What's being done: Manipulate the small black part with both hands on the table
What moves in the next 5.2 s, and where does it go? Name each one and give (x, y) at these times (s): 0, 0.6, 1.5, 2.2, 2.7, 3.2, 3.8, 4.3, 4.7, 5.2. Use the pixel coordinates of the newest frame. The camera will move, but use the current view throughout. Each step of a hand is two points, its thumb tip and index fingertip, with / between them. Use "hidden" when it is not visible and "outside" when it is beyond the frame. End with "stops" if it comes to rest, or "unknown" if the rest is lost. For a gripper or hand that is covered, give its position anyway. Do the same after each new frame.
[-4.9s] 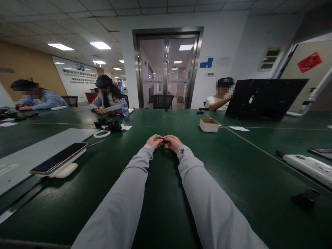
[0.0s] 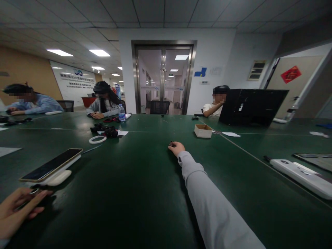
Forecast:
small black cone-shaped eyepiece: (172, 145) (170, 145) (166, 146) (161, 145) (162, 146) (161, 146) (160, 144) (162, 145) stops
right hand: (169, 147)/(169, 145) (165, 148)/(167, 147) (162, 148)/(165, 147) (162, 146)/(163, 143) (164, 145)/(165, 142) (163, 145)/(164, 142) (161, 145)/(163, 141) (163, 143)/(165, 142) stops

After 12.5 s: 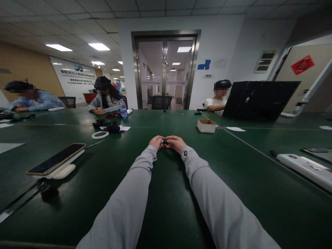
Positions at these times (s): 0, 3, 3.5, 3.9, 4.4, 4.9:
small black cone-shaped eyepiece: (49, 192) (104, 155) (149, 139) (157, 142) (162, 140) (162, 140)
small black cone-shaped eyepiece: (165, 142) hidden hidden (294, 194) stops
left hand: (161, 140)/(165, 139) (107, 156)/(107, 154) (154, 141)/(152, 139) (163, 140)/(159, 139) (163, 136)/(162, 137) (161, 136)/(160, 137)

